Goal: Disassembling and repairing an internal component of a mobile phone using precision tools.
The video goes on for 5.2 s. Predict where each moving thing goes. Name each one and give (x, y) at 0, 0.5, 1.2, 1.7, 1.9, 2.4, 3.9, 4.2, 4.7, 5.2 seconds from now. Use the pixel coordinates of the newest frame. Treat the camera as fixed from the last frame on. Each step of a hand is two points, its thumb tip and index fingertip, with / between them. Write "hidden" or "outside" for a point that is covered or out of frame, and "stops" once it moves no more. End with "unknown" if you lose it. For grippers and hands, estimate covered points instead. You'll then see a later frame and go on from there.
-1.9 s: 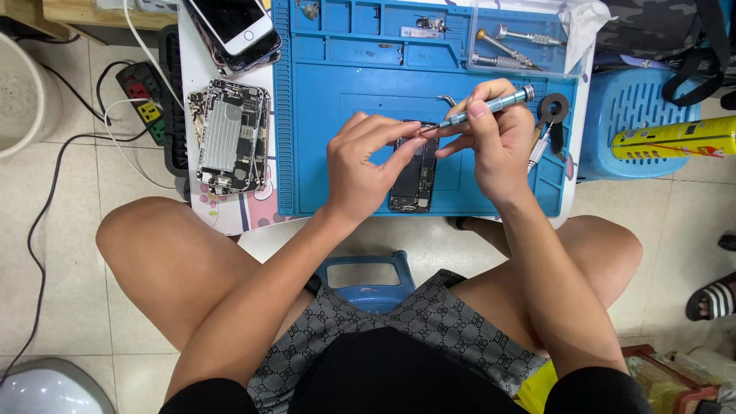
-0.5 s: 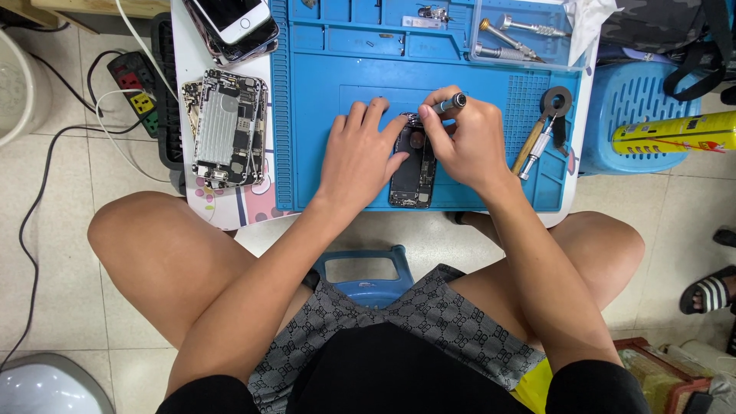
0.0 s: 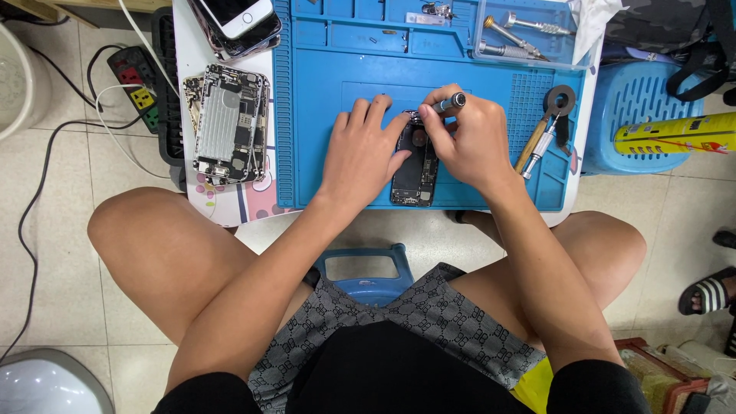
right hand: (426, 106)/(430, 108) (420, 106)/(449, 59) (427, 90)/(429, 90) (431, 97)/(428, 92) (423, 91)/(430, 94) (432, 103)/(425, 93) (418, 95)/(421, 90) (421, 97)/(432, 101) (422, 100)/(434, 102) (422, 94)/(433, 100)

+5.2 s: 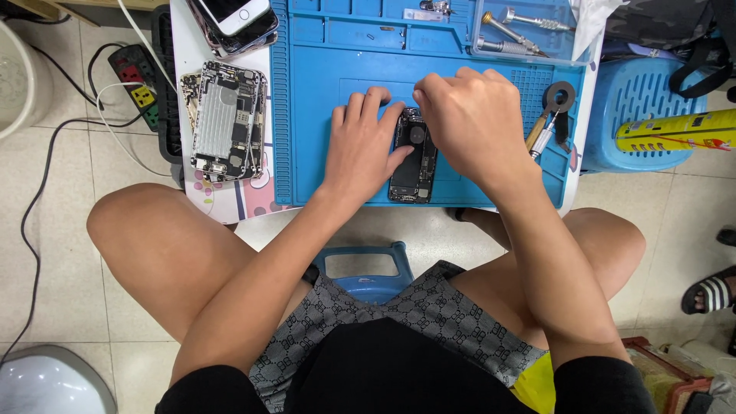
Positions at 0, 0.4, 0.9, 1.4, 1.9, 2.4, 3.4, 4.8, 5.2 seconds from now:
light blue precision screwdriver: hidden hidden hidden hidden hidden (451, 106) (489, 84) (452, 108) (452, 111)
right hand: (423, 89)/(434, 95) (425, 93)/(435, 97) (421, 100)/(444, 107) (431, 112)/(440, 109) (430, 109)/(437, 109) (441, 100)/(444, 104) (488, 71)/(486, 78) (442, 102)/(447, 105) (444, 99)/(447, 105)

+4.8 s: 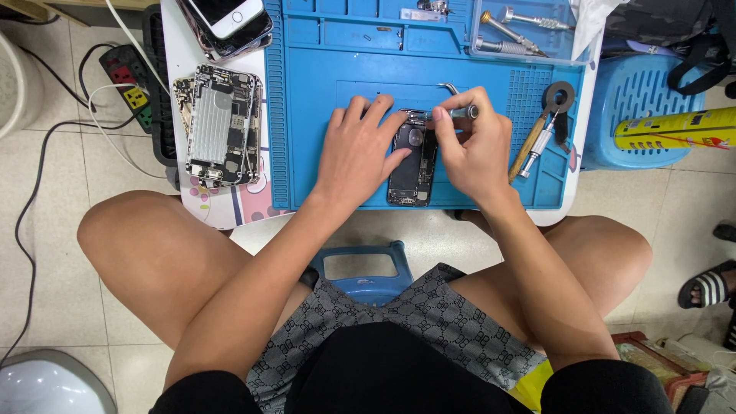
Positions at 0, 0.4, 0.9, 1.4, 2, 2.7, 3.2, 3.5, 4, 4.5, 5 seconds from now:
light blue precision screwdriver: (449, 114) (449, 116) (433, 120) hidden hidden (422, 113) hidden hidden hidden hidden hidden
right hand: (439, 108)/(444, 111) (441, 105)/(444, 111) (431, 127)/(426, 113) (418, 117)/(422, 107) (424, 115)/(425, 102) (429, 115)/(424, 105) (408, 99)/(424, 96) (429, 104)/(422, 83) (425, 98)/(420, 89) (419, 108)/(418, 96) (423, 105)/(423, 94)

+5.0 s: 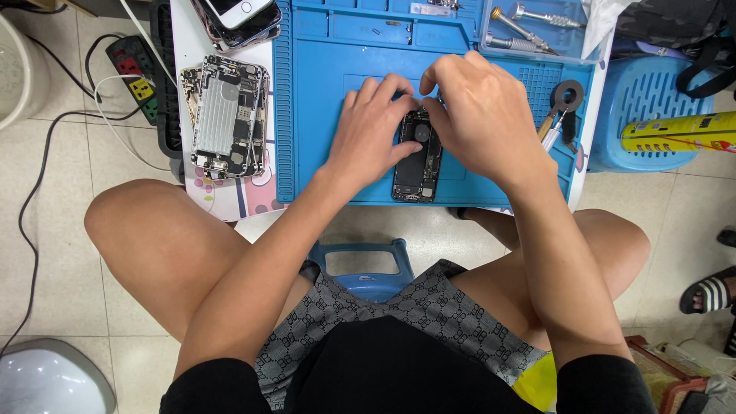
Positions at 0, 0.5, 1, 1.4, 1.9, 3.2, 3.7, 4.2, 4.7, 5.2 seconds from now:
left hand: (413, 144)/(414, 109) (413, 143)/(414, 107) (413, 144)/(416, 107) (412, 142)/(416, 107) (409, 145)/(414, 98) (410, 144)/(414, 106) (413, 151)/(413, 110) (406, 154)/(401, 109) (405, 153)/(402, 117) (408, 155)/(403, 121)
right hand: (433, 98)/(434, 86) (423, 92)/(428, 88) (431, 88)/(436, 88) (427, 85)/(437, 88) (427, 88)/(435, 84) (417, 92)/(439, 102) (436, 100)/(442, 113) (426, 93)/(440, 99) stops

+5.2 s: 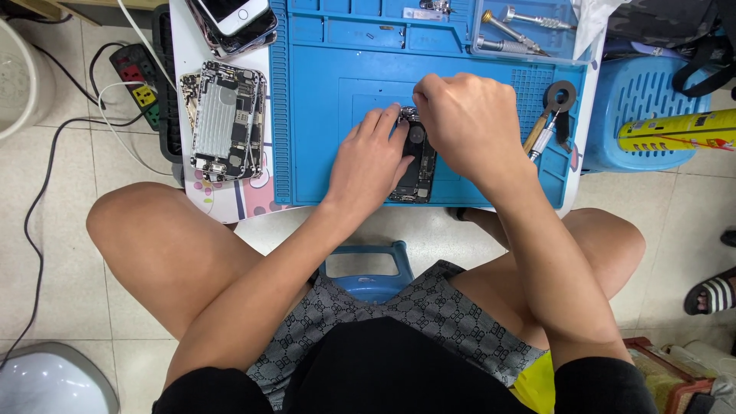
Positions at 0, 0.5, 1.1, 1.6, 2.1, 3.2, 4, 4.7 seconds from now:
light blue precision screwdriver: hidden hidden (476, 96) (473, 105) (516, 82) (467, 114) (460, 111) (456, 110)
left hand: (406, 157)/(400, 123) (405, 156)/(399, 124) (407, 157)/(399, 122) (411, 153)/(404, 110) (413, 149)/(402, 106) (404, 113)/(403, 113) stops
right hand: (423, 95)/(435, 98) (420, 92)/(433, 95) (471, 86)/(473, 69) (461, 103)/(474, 91) (515, 77)/(517, 72) (451, 108)/(448, 114) (437, 109)/(437, 106) (432, 109)/(437, 106)

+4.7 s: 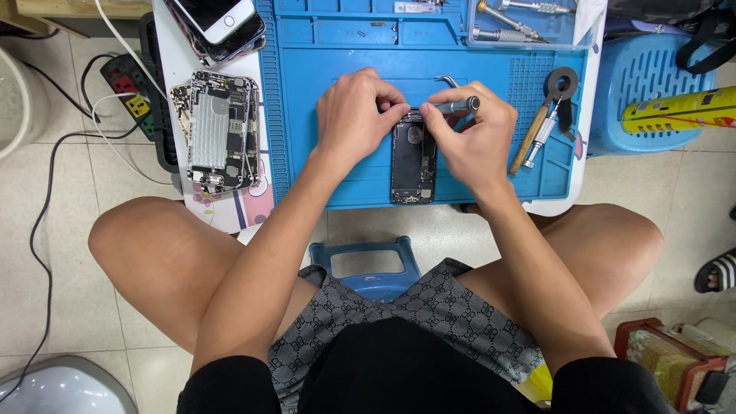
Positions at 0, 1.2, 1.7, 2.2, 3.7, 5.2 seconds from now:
right hand: (425, 107)/(429, 104) (434, 107)/(441, 108) (434, 106)/(441, 104) (429, 110)/(447, 105) (425, 105)/(456, 108) (424, 105)/(461, 115)

